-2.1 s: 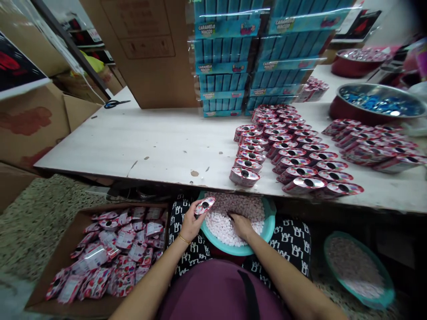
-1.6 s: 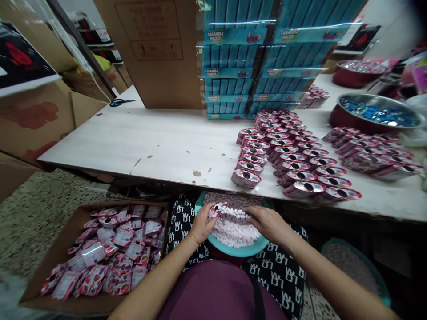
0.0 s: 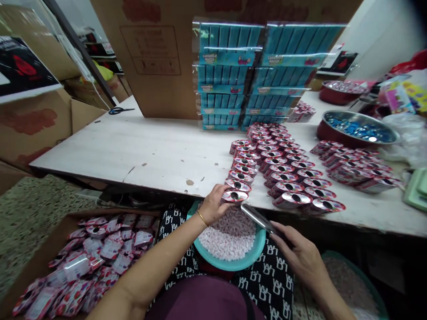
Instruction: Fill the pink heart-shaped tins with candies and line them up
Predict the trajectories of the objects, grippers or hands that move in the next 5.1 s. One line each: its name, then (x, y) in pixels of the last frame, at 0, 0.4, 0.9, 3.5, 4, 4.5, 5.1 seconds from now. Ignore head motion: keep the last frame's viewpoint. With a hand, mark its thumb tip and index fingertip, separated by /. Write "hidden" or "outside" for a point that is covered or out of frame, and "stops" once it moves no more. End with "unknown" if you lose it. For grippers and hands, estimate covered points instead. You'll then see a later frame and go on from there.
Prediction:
metal scoop: (258, 219) (282, 185) (232, 140) (240, 168) hidden hidden (226, 221)
pink heart-shaped tin: (235, 196) (242, 195) (244, 197) hidden hidden (249, 166) (249, 166)
pink heart-shaped tin: hidden hidden hidden hidden hidden (126, 250) (197, 222)
left hand: (233, 205)/(232, 187) (245, 203)/(248, 181) (250, 201)/(255, 178) (110, 232)/(110, 230) (128, 271)/(125, 255) (124, 256)/(123, 248) (198, 230)/(199, 215)
right hand: (275, 238)/(271, 224) (283, 201)/(283, 192) (241, 145)/(238, 143) (246, 179)/(245, 175) unknown

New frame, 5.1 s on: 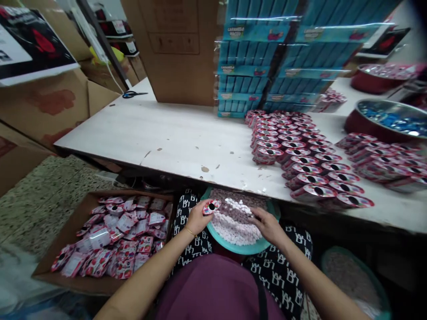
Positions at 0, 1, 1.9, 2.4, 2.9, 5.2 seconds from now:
metal scoop: (240, 208) hidden (243, 209) (257, 213) (263, 211) (252, 224)
pink heart-shaped tin: (211, 207) (212, 203) (225, 211) (223, 210) (229, 207) (270, 164)
left hand: (212, 214)/(214, 201) (216, 209)/(214, 197) (223, 216)/(229, 204) (226, 217)/(226, 204) (235, 215)/(233, 201) (157, 219)/(151, 215)

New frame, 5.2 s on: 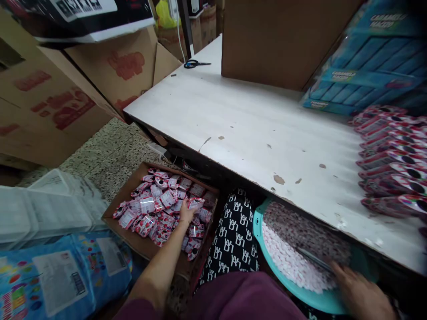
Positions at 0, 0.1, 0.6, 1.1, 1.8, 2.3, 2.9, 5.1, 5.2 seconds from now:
metal scoop: (315, 260) (302, 254) (307, 242) (338, 262) (298, 241) (331, 252) (328, 262) (289, 238) (293, 243)
pink heart-shaped tin: (194, 204) (196, 209) (270, 230) (296, 239) (273, 218) (294, 234) (290, 238) (411, 219) (411, 219)
pink heart-shaped tin: hidden hidden hidden hidden hidden hidden hidden (209, 221) (224, 226)
left hand: (199, 208)/(192, 200) (199, 213)/(193, 204) (273, 239)/(273, 223) (296, 247)/(303, 236) (280, 228)/(271, 211) (289, 238)/(296, 228) (285, 244)/(291, 231) (205, 225)/(205, 211) (218, 229)/(217, 211)
right hand: (330, 273)/(316, 260) (311, 262)/(301, 250) (325, 264)/(315, 248) (384, 288)/(366, 282) (312, 259)/(306, 245) (369, 276)/(347, 264) (352, 288)/(338, 267) (291, 249)/(284, 239) (292, 250)/(285, 239)

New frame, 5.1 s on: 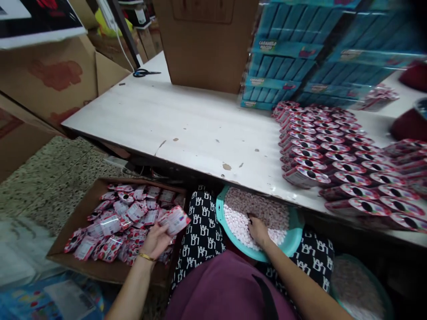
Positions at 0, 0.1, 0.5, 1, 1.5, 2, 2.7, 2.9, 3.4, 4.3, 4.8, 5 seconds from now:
metal scoop: (250, 217) (252, 220) (267, 220) (268, 216) (254, 221) (267, 219) (284, 218) (281, 219) (278, 219) (287, 237) (269, 240) (271, 236)
pink heart-shaped tin: (174, 220) (187, 220) (237, 213) (245, 211) (234, 205) (236, 208) (242, 210) (242, 210) (246, 213) (312, 189) stops
left hand: (170, 225)/(170, 213) (180, 225)/(180, 209) (238, 219)/(243, 208) (243, 217)/(248, 207) (238, 213)/(235, 201) (239, 215)/(240, 204) (244, 218)/(243, 206) (249, 220)/(245, 206) (250, 220)/(251, 209) (195, 189)/(188, 181) unknown
right hand: (252, 225)/(247, 219) (252, 225)/(247, 219) (284, 231)/(276, 220) (291, 223)/(282, 222) (264, 226)/(258, 221) (283, 230)/(276, 220) (308, 232)/(295, 221) (306, 234)/(294, 220) (299, 232)/(288, 220) (297, 249)/(287, 240) (282, 250)/(278, 244) (283, 246)/(278, 239)

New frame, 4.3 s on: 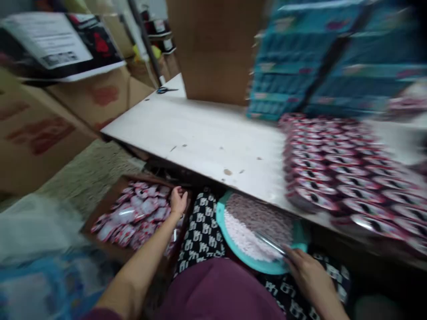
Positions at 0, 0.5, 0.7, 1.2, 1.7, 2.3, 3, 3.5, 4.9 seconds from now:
metal scoop: (272, 245) (258, 250) (259, 245) (244, 231) (244, 223) (254, 225) (247, 222) (251, 223) (264, 234)
pink heart-shaped tin: hidden hidden hidden (154, 222) (214, 212) (233, 219) (217, 207) (234, 217) (227, 213)
right hand: (280, 258)/(272, 249) (268, 259)/(266, 254) (268, 255)/(265, 248) (248, 238)/(246, 233) (257, 238)/(255, 231) (275, 234)/(269, 232) (259, 236)/(256, 228) (270, 234)/(266, 231) (282, 250)/(276, 238)

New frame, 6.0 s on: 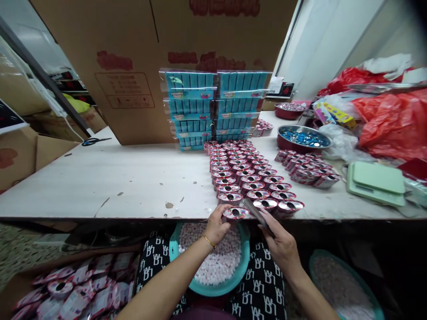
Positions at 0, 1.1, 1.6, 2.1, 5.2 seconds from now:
metal scoop: (256, 212) (222, 259) (220, 250) (220, 250) (217, 257)
pink heart-shaped tin: (236, 213) (242, 209) (235, 209) (233, 209) (252, 210)
right hand: (264, 229)/(260, 212) (231, 269)/(229, 259) (227, 212)/(226, 197) (227, 198)/(225, 183) (228, 255)/(221, 251)

